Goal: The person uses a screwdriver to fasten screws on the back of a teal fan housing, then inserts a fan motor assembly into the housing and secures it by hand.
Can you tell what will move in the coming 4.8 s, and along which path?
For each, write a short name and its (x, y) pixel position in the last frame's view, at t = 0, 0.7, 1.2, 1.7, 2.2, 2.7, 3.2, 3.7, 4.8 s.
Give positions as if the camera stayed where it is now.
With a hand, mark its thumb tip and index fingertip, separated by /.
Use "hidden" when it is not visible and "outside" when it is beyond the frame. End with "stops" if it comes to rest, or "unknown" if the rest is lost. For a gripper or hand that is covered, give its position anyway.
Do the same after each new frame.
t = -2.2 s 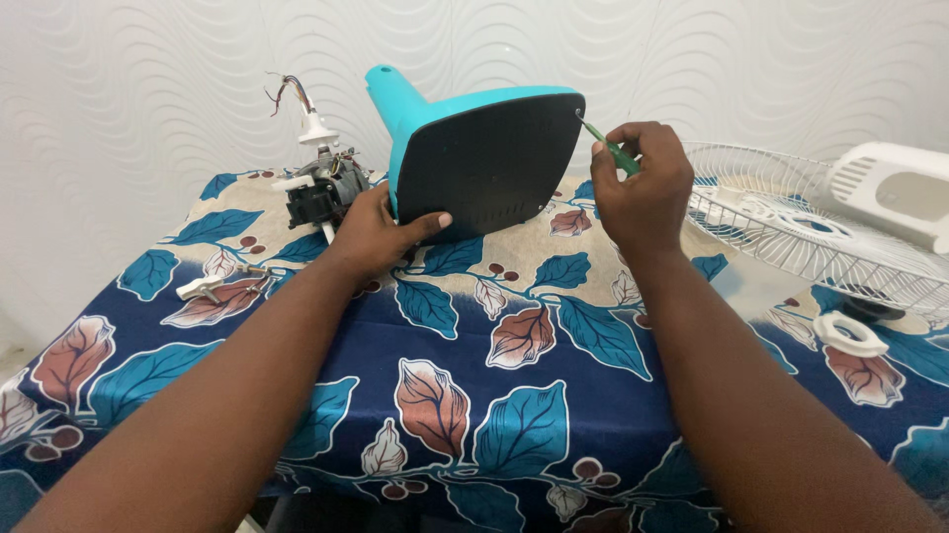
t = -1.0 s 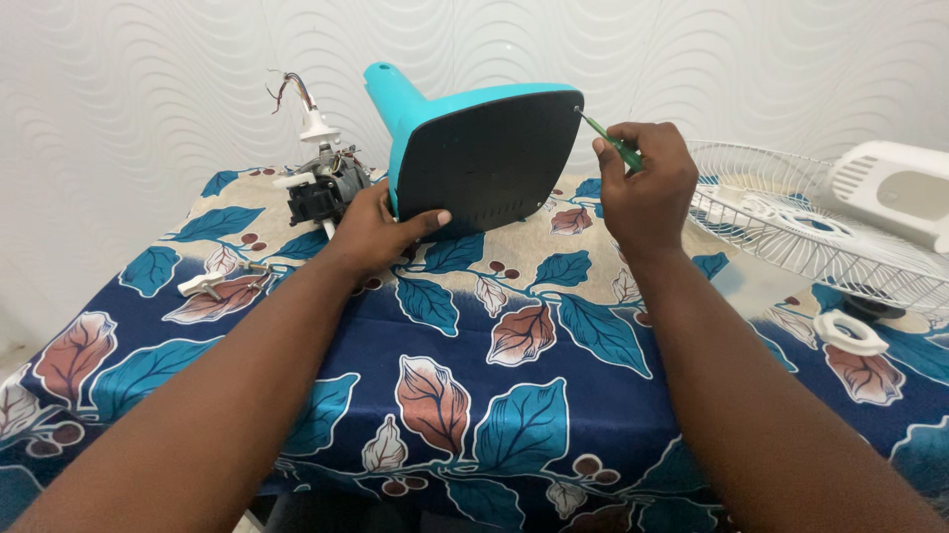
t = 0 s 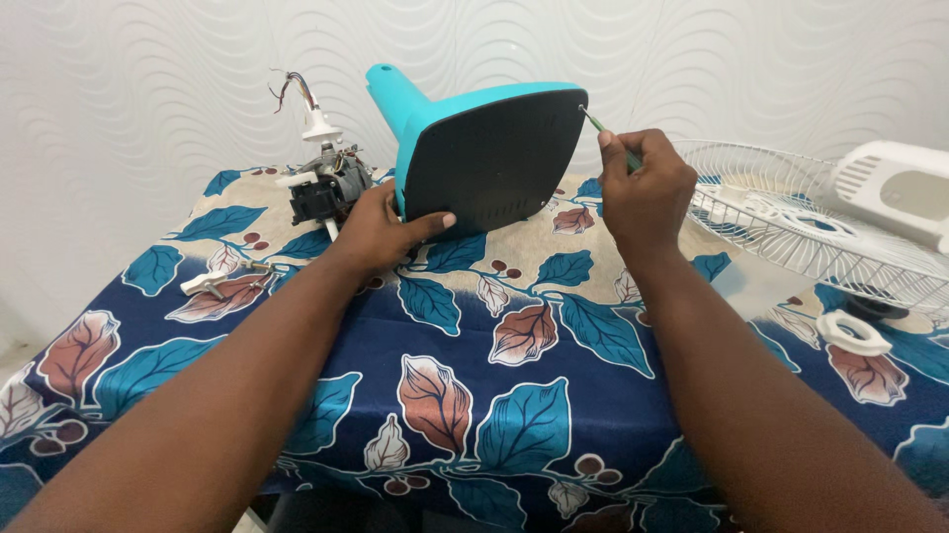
teal fan base with black bottom plate: (483, 157) (484, 157) (484, 157) (484, 155) (484, 156) (481, 156) (483, 156) (487, 160) (500, 169)
green screwdriver: (605, 132) (614, 142) (613, 144) (604, 129) (604, 130) (614, 139) (611, 143) (616, 123) (620, 159)
left hand: (450, 223)/(436, 195) (453, 224)/(441, 194) (452, 225)/(437, 196) (451, 226)/(439, 192) (450, 229)/(436, 198) (451, 228)/(438, 195) (452, 229)/(436, 198) (451, 223)/(440, 191) (371, 144)/(408, 168)
right hand: (608, 136)/(614, 150) (602, 140)/(620, 148) (601, 148)/(624, 142) (613, 131)/(621, 158) (612, 132)/(623, 159) (603, 140)/(625, 155) (600, 141)/(623, 149) (616, 133)/(611, 180) (569, 174)/(590, 181)

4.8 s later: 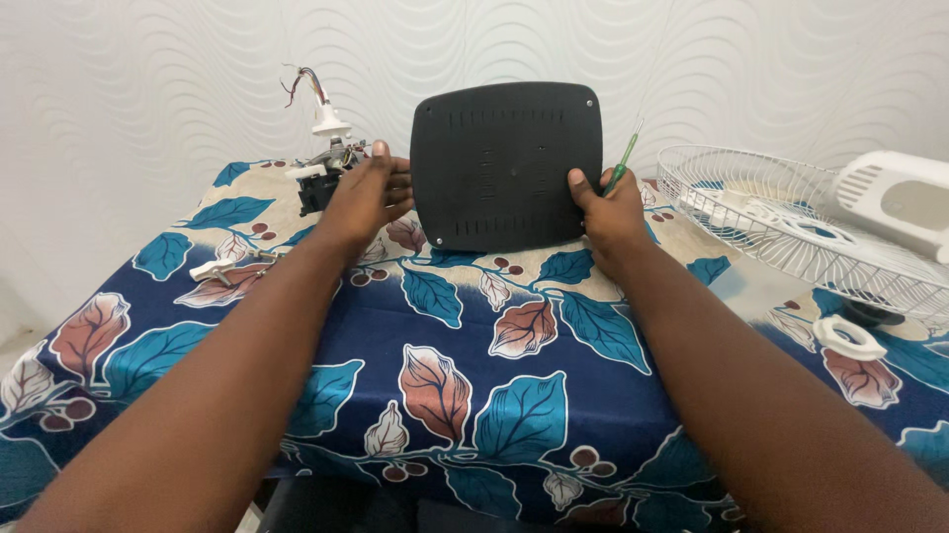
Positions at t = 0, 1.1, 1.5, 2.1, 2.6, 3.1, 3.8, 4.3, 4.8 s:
teal fan base with black bottom plate: (506, 167) (504, 167) (503, 166) (507, 165) (510, 165) (509, 165) (508, 163) (507, 161) (465, 134)
green screwdriver: (623, 160) (623, 160) (621, 158) (620, 157) (621, 156) (622, 156) (624, 154) (630, 158) (600, 145)
left hand: (381, 141)/(415, 166) (422, 135)/(408, 132) (428, 117)/(415, 116) (432, 109)/(414, 112) (431, 106)/(413, 114) (434, 107)/(412, 113) (433, 119)/(395, 96) (469, 187)/(433, 158) (453, 166)/(403, 116)

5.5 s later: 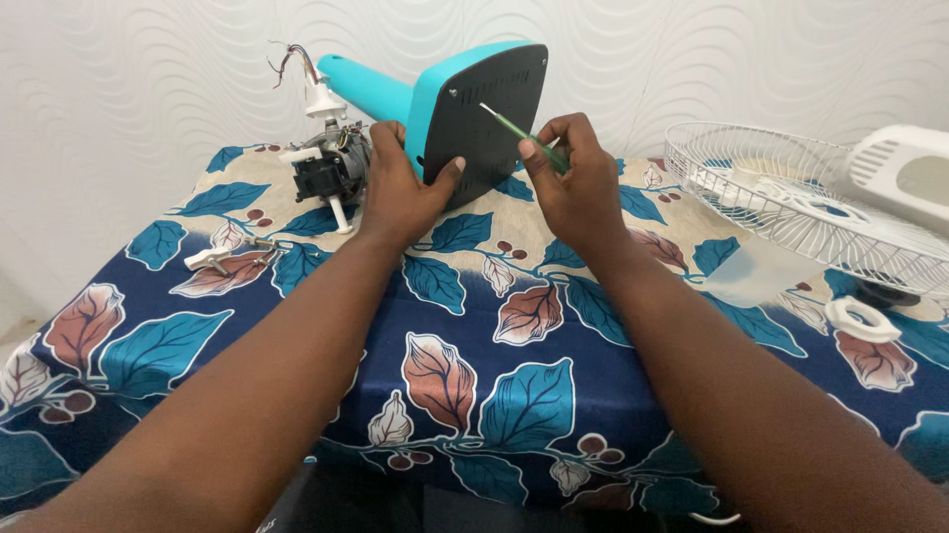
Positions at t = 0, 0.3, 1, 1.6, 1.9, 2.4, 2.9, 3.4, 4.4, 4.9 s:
green screwdriver: (526, 138) (514, 135) (523, 117) (517, 97) (513, 99) (510, 100) (508, 97) (507, 99) (518, 109) (490, 105)
left hand: (458, 163)/(402, 131) (463, 168)/(408, 135) (471, 165)/(419, 140) (471, 168)/(421, 140) (472, 168)/(422, 142) (473, 170)/(422, 139) stops
right hand: (525, 143)/(544, 144) (520, 138)/(533, 142) (524, 118)/(543, 125) (512, 104)/(533, 94) (510, 104)/(530, 96) (506, 106)/(528, 104) (493, 100)/(519, 99) (496, 109)/(523, 100) (481, 99)/(526, 100) (510, 96)/(536, 145)

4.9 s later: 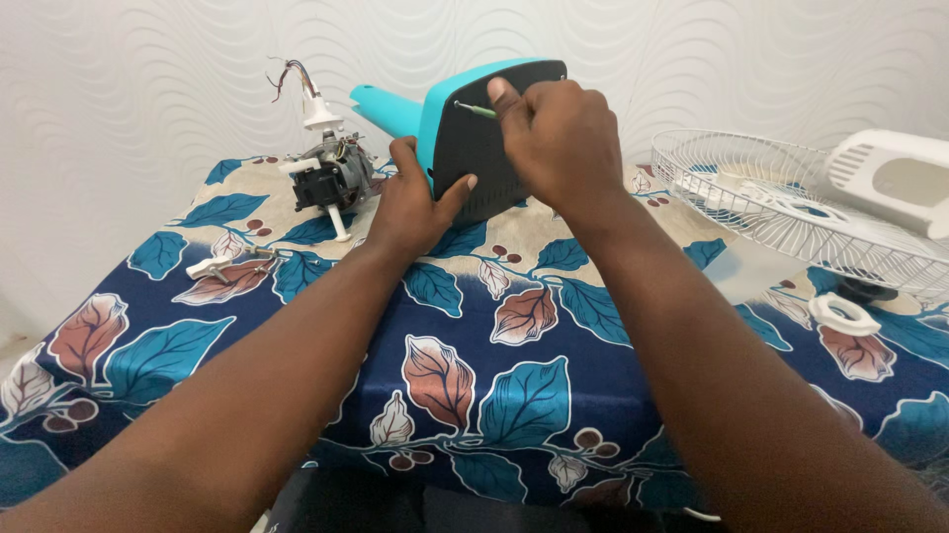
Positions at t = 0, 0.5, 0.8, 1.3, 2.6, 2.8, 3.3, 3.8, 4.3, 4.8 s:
teal fan base with black bottom plate: (461, 136) (460, 136) (458, 136) (461, 137) (463, 138) (466, 137) (475, 139) (489, 132) (519, 138) (546, 129)
green screwdriver: (482, 111) (477, 108) (496, 110) (475, 109) (498, 115) (479, 111) (491, 139) (523, 150) (588, 124) (623, 119)
left hand: (468, 181)/(418, 143) (469, 180)/(418, 142) (468, 179)/(417, 140) (469, 181)/(418, 142) (471, 183)/(421, 143) (474, 183)/(426, 144) (476, 187)/(427, 149) (500, 217)/(460, 165) (487, 217)/(483, 186) (464, 194)/(413, 157)
right hand: (501, 102)/(527, 148) (487, 100)/(525, 142) (487, 114)/(518, 107) (481, 99)/(527, 135) (484, 112)/(503, 113) (491, 104)/(502, 130) (496, 149)/(506, 180) (489, 167)/(523, 179) (535, 164)/(581, 151) (569, 154)/(611, 141)

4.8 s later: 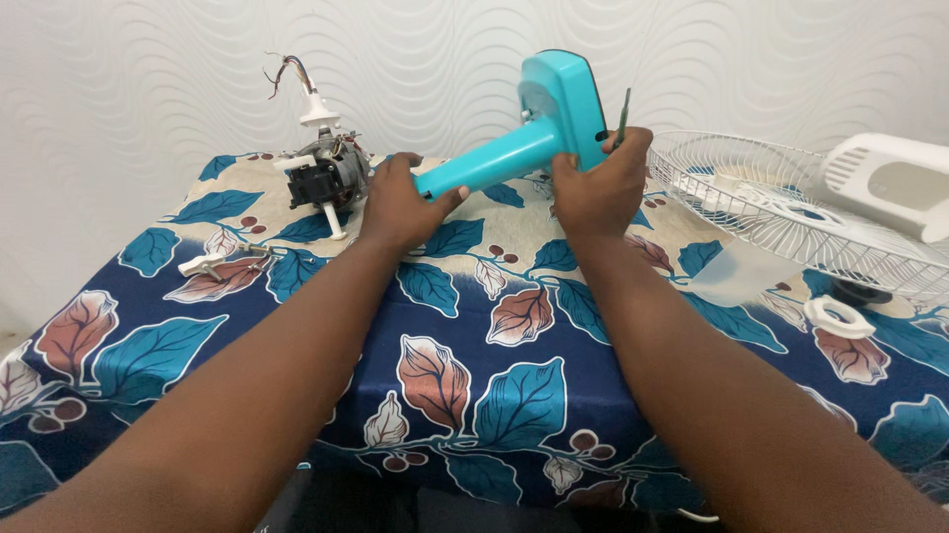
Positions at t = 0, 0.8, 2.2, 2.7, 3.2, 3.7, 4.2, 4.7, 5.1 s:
teal fan base with black bottom plate: (546, 130) (575, 151) (585, 148) stops
green screwdriver: (623, 121) (515, 173) (559, 175) (558, 177) (558, 178) (558, 178) (561, 177) (562, 170) (568, 162)
left hand: (464, 195)/(413, 157) (456, 209)/(436, 164) (466, 202)/(441, 180) (464, 200)/(440, 177) (464, 195)/(434, 175) (452, 202)/(433, 174) (403, 157)/(399, 144) (341, 143)/(280, 141) (318, 132)/(277, 156)
right hand: (568, 155)/(611, 143) (494, 176)/(499, 220) (529, 150)/(536, 171) (528, 151)/(535, 172) (528, 151)/(534, 175) (528, 150)/(534, 173) (533, 150)/(538, 173) (533, 150)/(538, 174) (543, 152)/(531, 178)

